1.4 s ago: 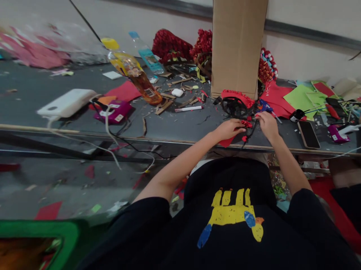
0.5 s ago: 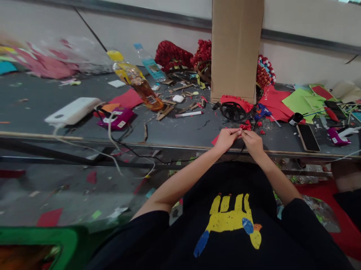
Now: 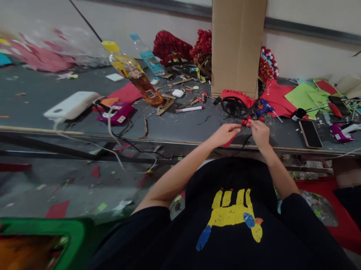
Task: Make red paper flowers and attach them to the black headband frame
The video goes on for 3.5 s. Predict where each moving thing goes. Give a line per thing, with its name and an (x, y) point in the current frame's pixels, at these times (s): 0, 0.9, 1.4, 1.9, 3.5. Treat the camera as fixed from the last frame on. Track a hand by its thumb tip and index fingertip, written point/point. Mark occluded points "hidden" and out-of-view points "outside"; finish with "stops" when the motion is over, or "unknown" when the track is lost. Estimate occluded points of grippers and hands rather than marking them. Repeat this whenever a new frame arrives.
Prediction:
small red paper square for a flower: (228, 143) (236, 130) (228, 134) (226, 132) (236, 138)
left hand: (239, 131)/(242, 127) (236, 126)/(238, 130) (234, 132)/(232, 138) (228, 132)/(229, 136) (239, 137)/(242, 140)
right hand: (251, 124)/(246, 121) (237, 124)/(229, 121) (232, 135)/(223, 130) (232, 133)/(220, 129) (239, 139)/(228, 132)

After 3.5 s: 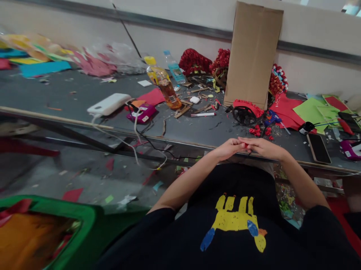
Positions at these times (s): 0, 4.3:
small red paper square for a flower: (244, 145) (253, 134)
left hand: (247, 144)/(250, 148) (278, 181)/(288, 168)
right hand: (246, 146)/(237, 139) (253, 134)/(247, 134)

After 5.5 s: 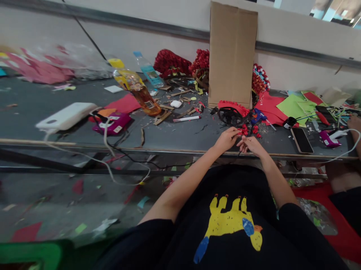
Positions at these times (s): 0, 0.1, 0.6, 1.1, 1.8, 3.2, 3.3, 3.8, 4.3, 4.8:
black headband frame with red paper and flowers: (232, 113) (232, 113) (232, 113) (237, 114) (241, 88) (248, 114) (247, 112) (246, 105) (242, 108) (239, 110)
left hand: (239, 134)/(243, 133) (239, 134)/(242, 130) (234, 121)/(236, 122) (232, 111)/(233, 111) (232, 91)/(234, 89) (243, 117)/(240, 117) (241, 117)/(239, 114) (231, 112)/(235, 110) (228, 113)/(231, 111) (224, 114)/(228, 113)
right hand: (242, 135)/(238, 147) (243, 135)/(238, 145) (245, 136)/(238, 143) (245, 136)/(238, 143) (248, 135)/(241, 141) (256, 137)/(253, 139) (254, 126)/(253, 122) (249, 120)/(245, 122) (267, 111)/(261, 110) (260, 111)/(253, 115)

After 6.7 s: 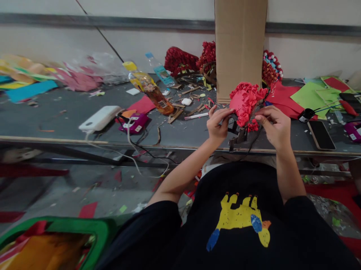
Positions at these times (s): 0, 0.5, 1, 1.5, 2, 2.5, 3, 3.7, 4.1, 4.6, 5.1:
black headband frame with red paper and flowers: (244, 109) (243, 109) (235, 109) (227, 104) (227, 106) (235, 111) (292, 113) (307, 123) (306, 126) (298, 123) (275, 109)
left hand: (229, 115)/(234, 112) (229, 115)/(234, 113) (223, 116)/(227, 113) (224, 111)/(222, 109) (227, 112)/(228, 114) unknown
right hand: (254, 115)/(255, 119) (256, 114)/(256, 120) (345, 101)/(323, 109) (275, 106)/(277, 103) (272, 108)/(269, 108) (250, 121)/(251, 106) (268, 116)/(268, 112) (279, 120)/(279, 120) (274, 117)/(270, 123) (272, 121)/(272, 120) (266, 121)/(264, 125)

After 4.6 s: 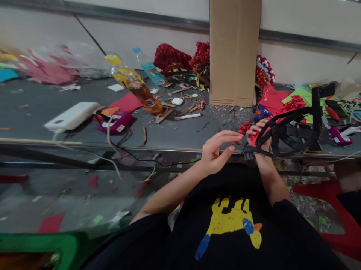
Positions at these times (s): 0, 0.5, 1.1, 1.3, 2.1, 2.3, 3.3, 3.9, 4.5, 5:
black headband frame with red paper and flowers: (289, 126) (267, 113) (247, 114) (248, 114) (260, 116) (262, 115) (248, 118) (241, 122) (241, 124) (237, 128)
left hand: (235, 149)/(241, 140) (230, 140)/(233, 134) (216, 125)/(211, 127) (214, 125)/(211, 127) (210, 146)/(210, 140) (209, 147)/(211, 143) (210, 136)/(211, 128) (215, 136)/(204, 117) (213, 134)/(210, 121) (210, 132)/(215, 125)
right hand: (265, 124)/(264, 123) (258, 123)/(256, 128) (255, 124)/(256, 123) (255, 125)/(257, 122) (259, 131)/(262, 125) (262, 134)/(265, 126) (255, 132)/(261, 126) (248, 139)/(255, 128) (248, 138)/(254, 128) (247, 140)/(251, 132)

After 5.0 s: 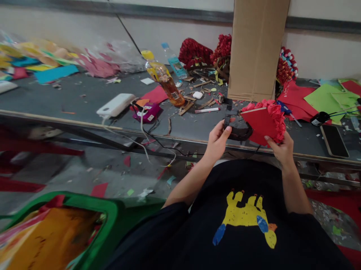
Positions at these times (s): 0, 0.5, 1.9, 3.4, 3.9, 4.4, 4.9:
black headband frame with red paper and flowers: (257, 124) (257, 125) (268, 128) (267, 129) (264, 133) (264, 131) (267, 130)
left hand: (231, 126)/(234, 120) (236, 131)/(234, 120) (242, 143)/(240, 128) (243, 142)/(244, 135) (237, 138)/(237, 138) (230, 132)/(238, 138) (240, 140)/(242, 136)
right hand: (264, 138)/(270, 130) (265, 138)/(270, 130) (270, 138)/(277, 134) (272, 138)/(276, 135) (271, 142)/(275, 138) (269, 142)/(275, 137) (270, 140)/(277, 134)

